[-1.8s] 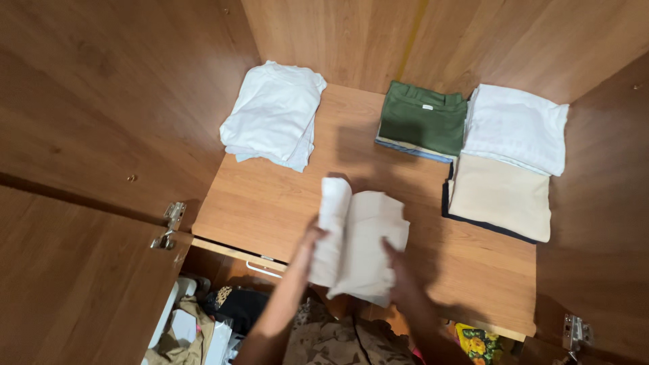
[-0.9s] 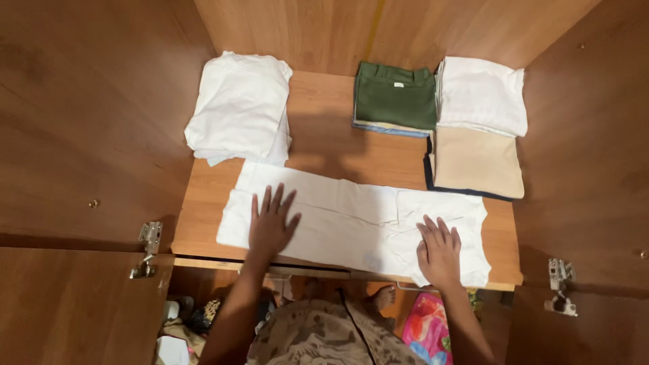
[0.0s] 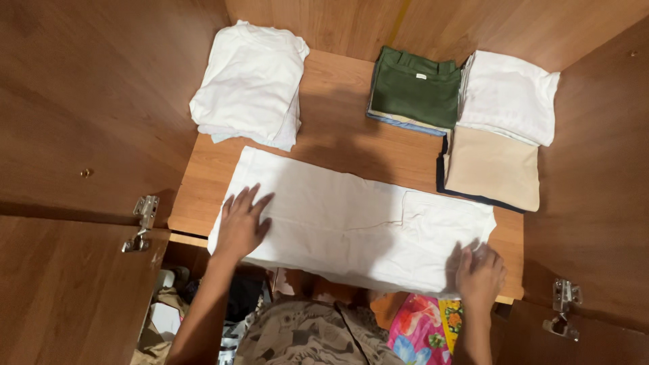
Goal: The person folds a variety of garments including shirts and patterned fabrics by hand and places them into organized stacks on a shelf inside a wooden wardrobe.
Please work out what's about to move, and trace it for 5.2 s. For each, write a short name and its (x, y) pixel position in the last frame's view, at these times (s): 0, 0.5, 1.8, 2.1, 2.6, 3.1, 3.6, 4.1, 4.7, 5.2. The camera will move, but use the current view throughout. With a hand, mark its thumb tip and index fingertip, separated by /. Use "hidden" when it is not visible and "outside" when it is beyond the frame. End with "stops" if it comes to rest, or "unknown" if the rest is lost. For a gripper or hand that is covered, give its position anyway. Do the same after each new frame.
white T-shirt: (350, 225) (344, 228) (341, 233) (341, 234) (344, 230) (344, 232) (344, 229) (344, 229) (336, 250) (333, 275)
left hand: (272, 220)/(269, 196) (257, 216)/(255, 193) (246, 163)/(240, 146) (239, 162)/(231, 156) (416, 230)/(410, 219) (396, 231)/(395, 213) (234, 170)/(231, 149) (216, 216)/(194, 197) (204, 278)/(207, 274) (148, 275)/(164, 256)
right hand: (461, 254)/(478, 248) (464, 243)/(477, 244) (463, 246)/(475, 232) (462, 252)/(481, 230) (477, 241)/(480, 238) (467, 242)/(476, 238) (421, 233)/(437, 212) (464, 304)/(486, 305) (404, 339)/(406, 325) (468, 356)/(470, 337)

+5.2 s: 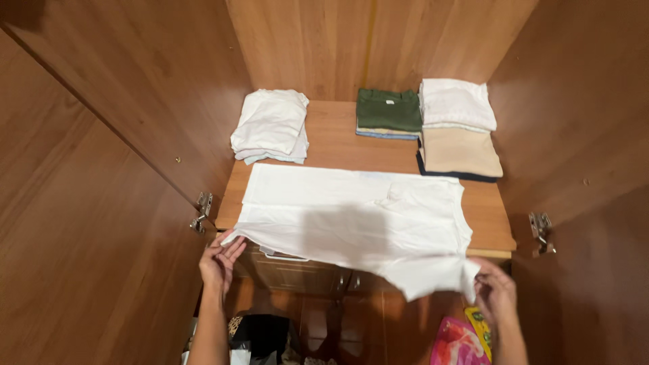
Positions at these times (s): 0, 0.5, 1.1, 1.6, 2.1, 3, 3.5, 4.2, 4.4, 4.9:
white T-shirt: (353, 223) (352, 207) (355, 201) (352, 206) (355, 204) (354, 203) (352, 203) (355, 201) (352, 196) (353, 191)
left hand: (222, 243)/(231, 231) (247, 200)/(241, 197) (255, 195)/(248, 193) (400, 229)/(403, 226) (395, 217)/(393, 197) (324, 201)/(315, 192) (265, 196)/(260, 196) (260, 192)/(250, 193) (274, 186)/(263, 182) (399, 204)/(397, 184)
right hand: (475, 272)/(473, 258) (451, 205)/(449, 199) (444, 208)/(456, 205) (446, 211)/(448, 192) (444, 219)/(446, 201) (441, 206)/(449, 194) (446, 207)/(449, 204) (439, 189)/(448, 186) (444, 188)/(456, 187) (417, 193)/(425, 177)

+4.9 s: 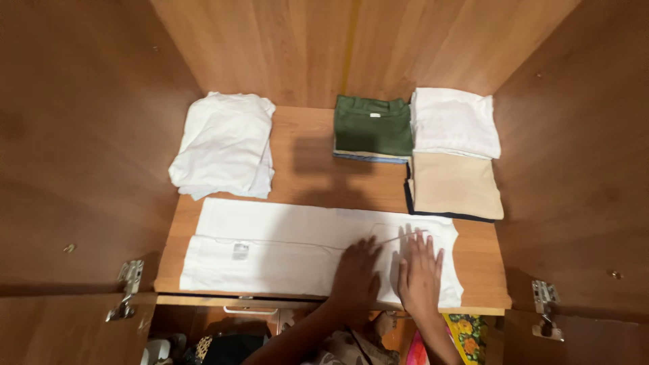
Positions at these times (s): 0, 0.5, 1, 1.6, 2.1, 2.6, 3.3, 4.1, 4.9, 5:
white T-shirt: (322, 251) (325, 254) (327, 255) (320, 255) (283, 251) (266, 247) (327, 246) stops
left hand: (379, 275)/(378, 247) (364, 260)/(368, 251) (360, 264)/(366, 257) (382, 277)/(385, 249) (274, 238)/(293, 224) (234, 242)/(224, 220) (295, 246)/(287, 223) (285, 247)/(280, 216) (283, 247)/(286, 222) (282, 246)/(282, 221)
right hand: (403, 258)/(413, 234) (388, 287)/(391, 272) (396, 279)/(397, 266) (429, 261)/(439, 258) (328, 230)/(334, 205) (307, 258)/(313, 236) (395, 292)/(388, 270) (364, 238)/(375, 214) (355, 259)/(363, 232) (366, 257)/(382, 233)

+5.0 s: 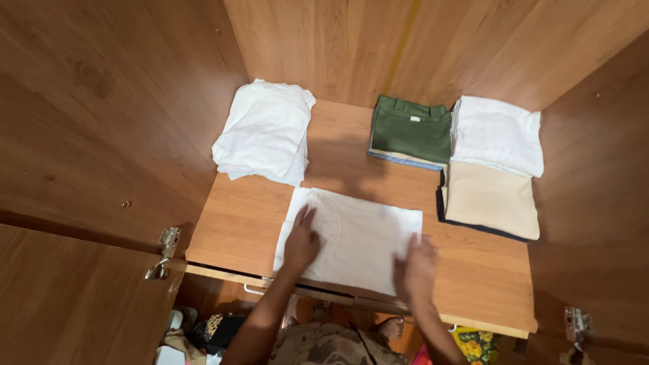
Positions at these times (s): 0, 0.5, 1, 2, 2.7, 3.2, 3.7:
white T-shirt: (351, 241) (354, 245) (321, 231) (315, 226) (353, 221) (366, 224) (383, 215)
left hand: (311, 235)/(313, 211) (364, 240)/(364, 219) (304, 216)/(306, 207) (348, 249)/(325, 214) (373, 223)/(378, 202) (340, 198)/(334, 178) (375, 189)/(363, 183)
right hand: (393, 256)/(411, 234) (402, 246)/(410, 233) (316, 243)/(320, 221) (343, 206)/(336, 185) (387, 228)/(390, 212) (393, 235)/(424, 228) (415, 227)/(423, 224)

